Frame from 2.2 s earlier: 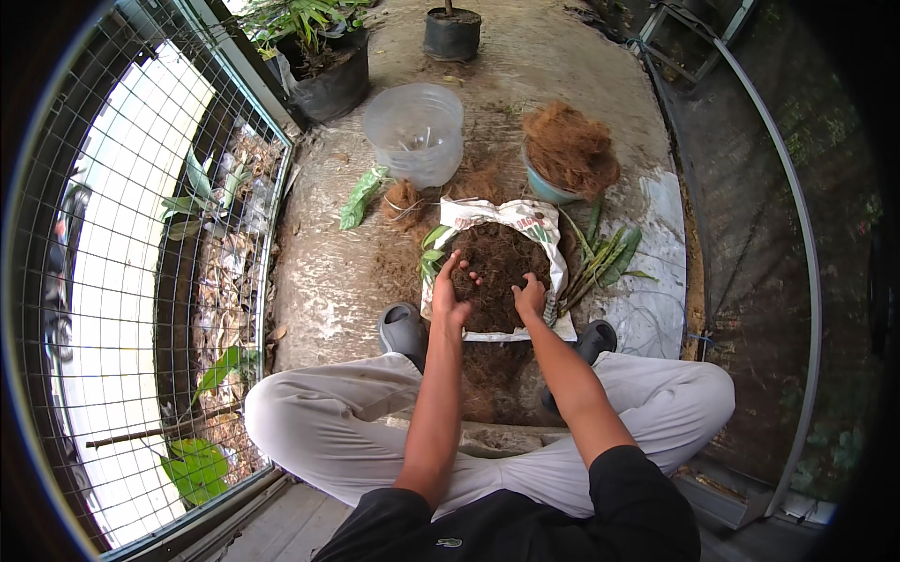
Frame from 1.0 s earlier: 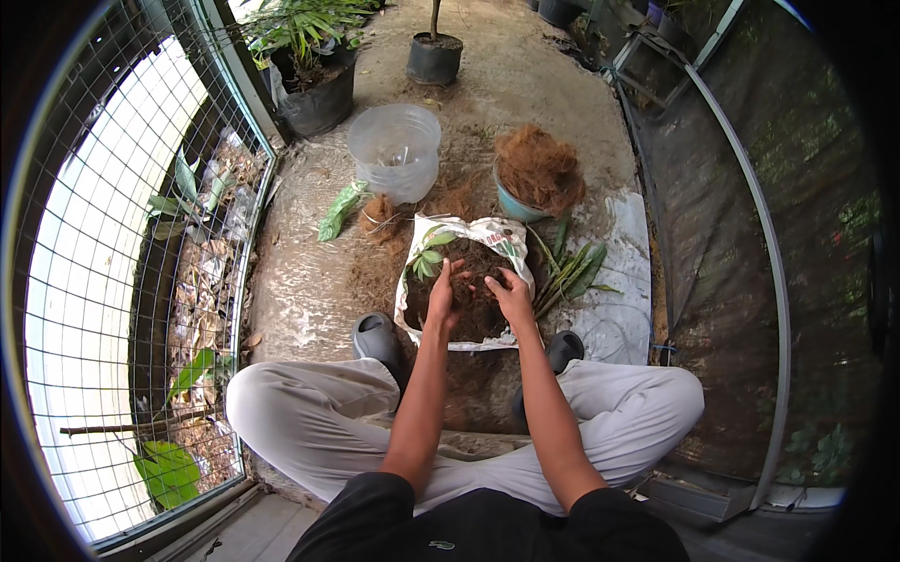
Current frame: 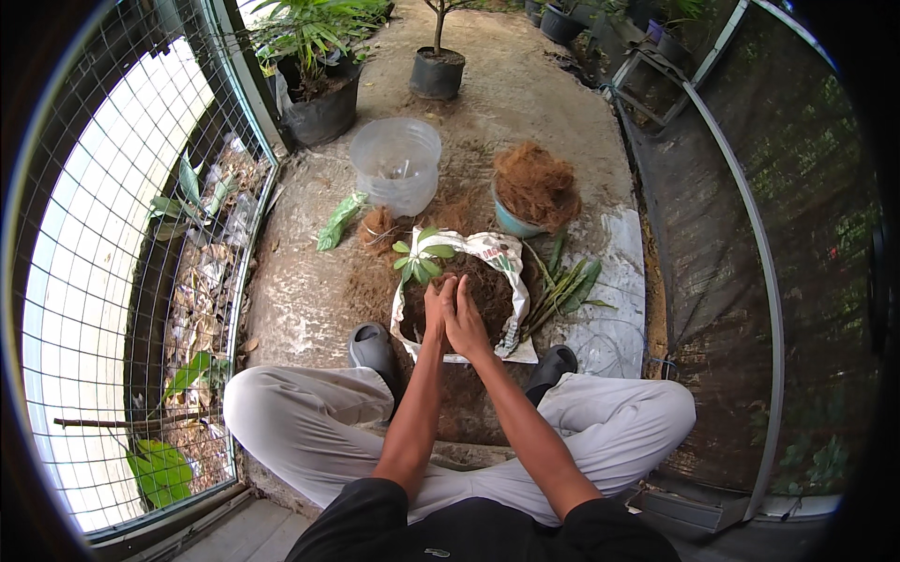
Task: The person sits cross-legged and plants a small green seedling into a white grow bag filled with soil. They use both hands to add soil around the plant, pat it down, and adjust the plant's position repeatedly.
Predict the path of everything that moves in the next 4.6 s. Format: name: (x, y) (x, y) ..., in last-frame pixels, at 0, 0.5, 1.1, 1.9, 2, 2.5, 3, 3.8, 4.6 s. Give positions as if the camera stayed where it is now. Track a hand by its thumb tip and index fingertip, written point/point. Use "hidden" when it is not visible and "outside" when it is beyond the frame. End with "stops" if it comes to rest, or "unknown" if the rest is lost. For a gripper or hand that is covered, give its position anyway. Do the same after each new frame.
small green seedling with soil root ball: (427, 267) (438, 264) (483, 273) (499, 280) (496, 280) (491, 282) (500, 277) (463, 282) (465, 279)
left hand: (455, 275)/(452, 275) (461, 277)/(457, 275) (501, 298)/(499, 290) (492, 289)/(480, 279) (496, 294)/(487, 277) (487, 294)/(480, 273) (469, 274)/(482, 279) (462, 289)/(473, 309) (443, 281)/(473, 303)
right hand: (444, 301)/(466, 278) (441, 303)/(469, 277) (513, 283)/(491, 282) (494, 291)/(479, 289) (495, 291)/(481, 289) (487, 293)/(474, 290) (485, 292)/(479, 288) (485, 293)/(487, 291) (466, 293)/(456, 297)

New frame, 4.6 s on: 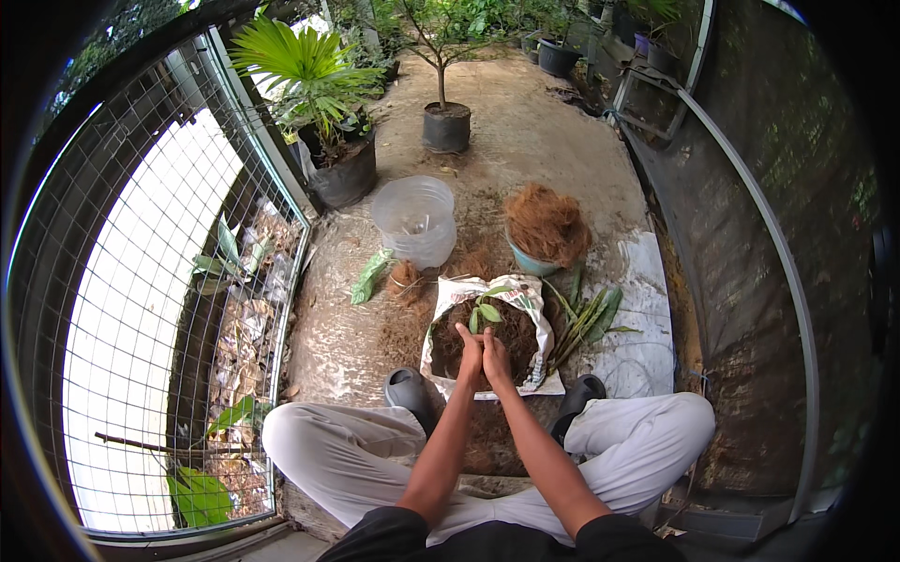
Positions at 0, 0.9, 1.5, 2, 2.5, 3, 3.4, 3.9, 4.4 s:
small green seedling with soil root ball: (481, 319) (518, 317) (506, 311) (518, 312) (488, 315) (492, 318) (496, 319) (495, 324) (486, 331)
left hand: (461, 324)/(492, 341) (514, 337)/(521, 312) (513, 340)/(522, 313) (517, 319)/(506, 300) (500, 322)/(505, 323) (508, 331)/(511, 327) (520, 332)/(521, 336) stops
right hand: (482, 332)/(475, 337) (518, 326)/(499, 320) (517, 327)/(499, 322) (516, 320)/(501, 316) (512, 320)/(514, 321) (530, 318)/(531, 317) (546, 316)/(541, 316) (541, 323)/(535, 325) (535, 322)/(525, 325)

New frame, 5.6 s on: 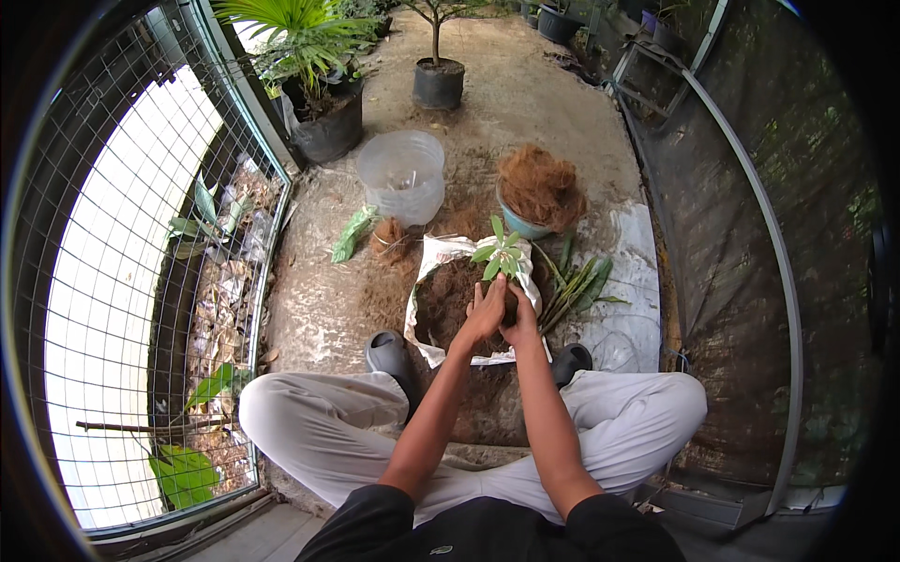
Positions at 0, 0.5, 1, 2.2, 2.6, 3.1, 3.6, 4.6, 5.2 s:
small green seedling with soil root ball: (503, 270) (479, 269) (479, 276) (483, 282) (422, 276) (416, 281) (414, 281) (420, 283) (422, 284)
left hand: (498, 278)/(497, 277) (461, 277)/(484, 275) (480, 279)/(503, 288) (483, 289)/(503, 298) (416, 281)/(447, 286) (410, 283)/(437, 290) (410, 285)/(436, 293) (418, 286)/(442, 293) (422, 287)/(444, 294)
right hand: (511, 284)/(502, 282) (486, 282)/(475, 286) (506, 285)/(502, 285) (520, 285)/(503, 289) (510, 303)/(508, 305) (486, 334)/(503, 320) (486, 332)/(499, 325) (494, 326)/(505, 319) (495, 311)/(506, 314)

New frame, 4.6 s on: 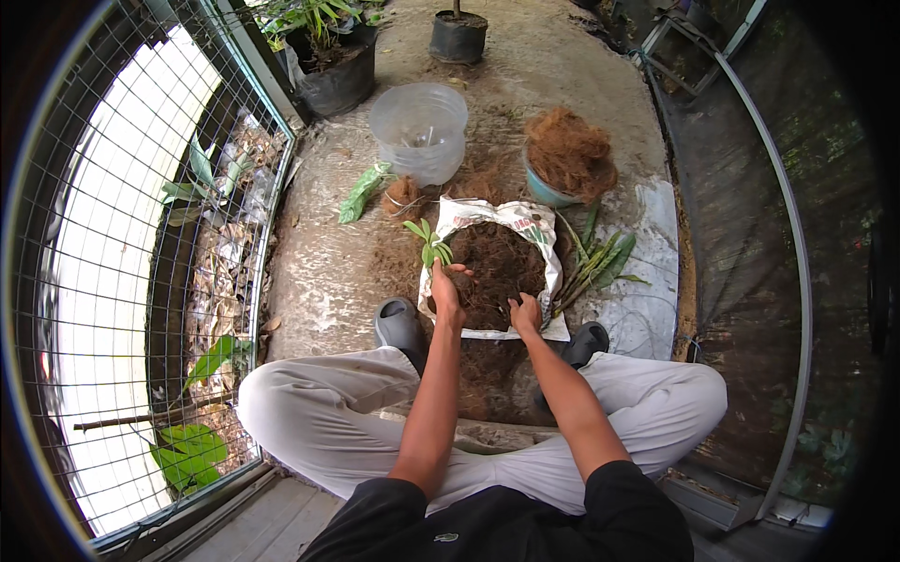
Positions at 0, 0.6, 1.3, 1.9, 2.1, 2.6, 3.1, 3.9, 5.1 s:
small green seedling with soil root ball: (437, 254) (439, 255) (482, 277) (492, 274) (496, 275) (485, 272) (470, 270) (458, 249) (461, 243)
left hand: (434, 258)/(460, 267) (438, 259)/(462, 267) (501, 296)/(493, 302) (498, 300)/(487, 300) (496, 300)/(486, 298) (488, 299)/(477, 296) (479, 297)/(467, 294) (451, 252)/(483, 258) (485, 254)/(492, 250)
right hand: (511, 301)/(522, 293) (514, 286)/(524, 288) (505, 290)/(507, 293) (508, 294)/(512, 304) (508, 293)/(520, 293) (527, 275)/(529, 279) (557, 250)/(549, 251) (529, 256)/(523, 255) (500, 256)/(502, 249)

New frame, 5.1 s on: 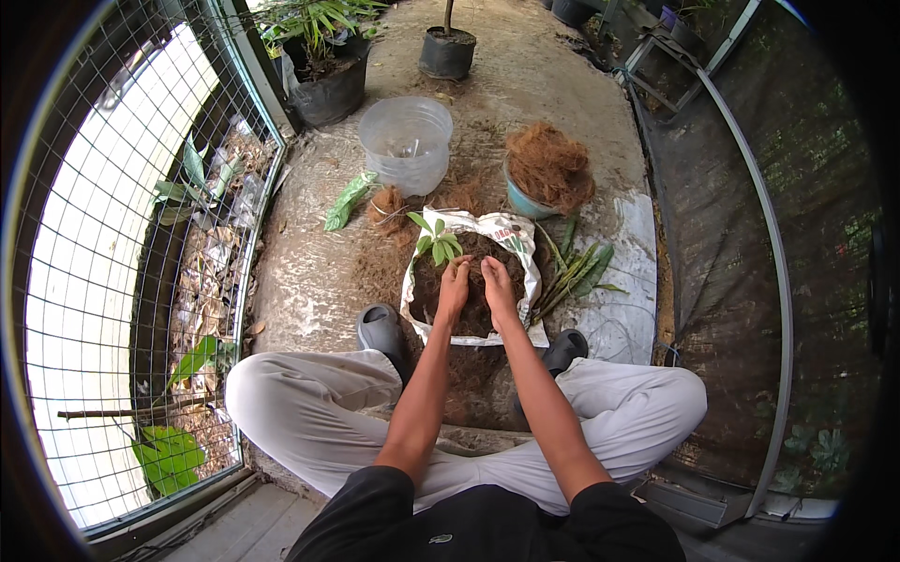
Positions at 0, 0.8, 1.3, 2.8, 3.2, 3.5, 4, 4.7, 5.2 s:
small green seedling with soil root ball: (446, 250) (465, 243) (489, 236) (488, 241) (484, 242) (483, 241) (483, 225) (475, 232) (469, 238)
left hand: (469, 261)/(475, 258) (486, 258)/(480, 249) (495, 247)/(478, 235) (499, 284)/(511, 255) (502, 276)/(507, 250) (505, 282)/(516, 257) (495, 233)/(494, 246) (502, 257)/(491, 250) (499, 250)/(493, 247)
right hand: (483, 262)/(485, 256) (494, 265)/(487, 257) (511, 258)/(494, 250) (504, 262)/(489, 258) (501, 264)/(489, 259) (504, 263)/(490, 258) (502, 254)/(499, 249) (509, 257)/(510, 248) (523, 253)/(517, 245)

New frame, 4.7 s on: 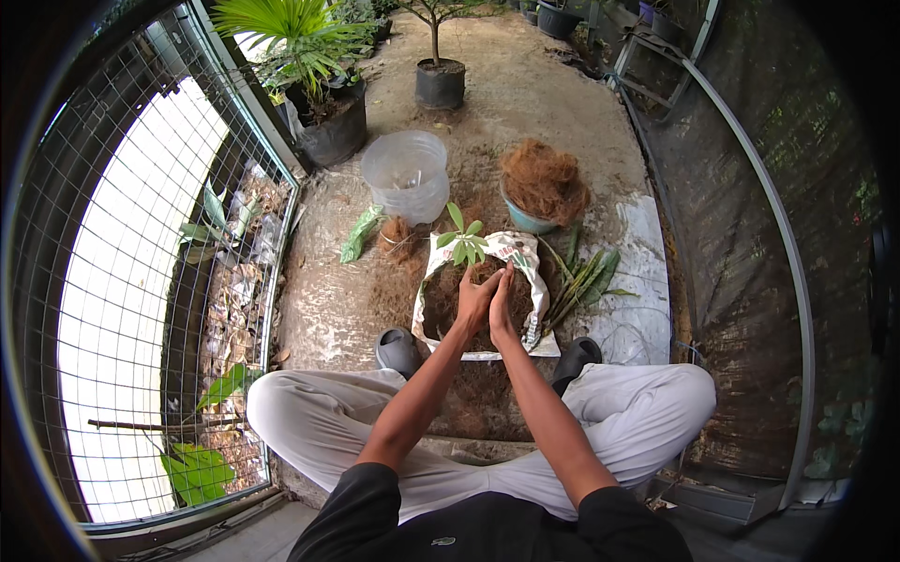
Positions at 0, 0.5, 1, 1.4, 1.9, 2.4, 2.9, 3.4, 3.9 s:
small green seedling with soil root ball: (470, 251) (464, 257) (478, 253) (491, 246) (491, 253) (501, 247) (487, 258) (474, 258) (459, 261)
left hand: (498, 272)/(488, 267) (493, 265)/(489, 264) (477, 253)/(499, 264) (511, 264)/(513, 266) (508, 272)/(506, 267) (510, 263)/(522, 272) (513, 268)/(519, 276) (503, 264)/(510, 273) (484, 261)/(492, 261)
right hand: (503, 271)/(507, 262) (514, 265)/(512, 259) (511, 266)/(505, 258) (517, 266)/(510, 257) (534, 269)/(520, 260) (542, 261)/(521, 255) (537, 269)/(522, 263) (528, 267)/(510, 263) (525, 261)/(510, 258)

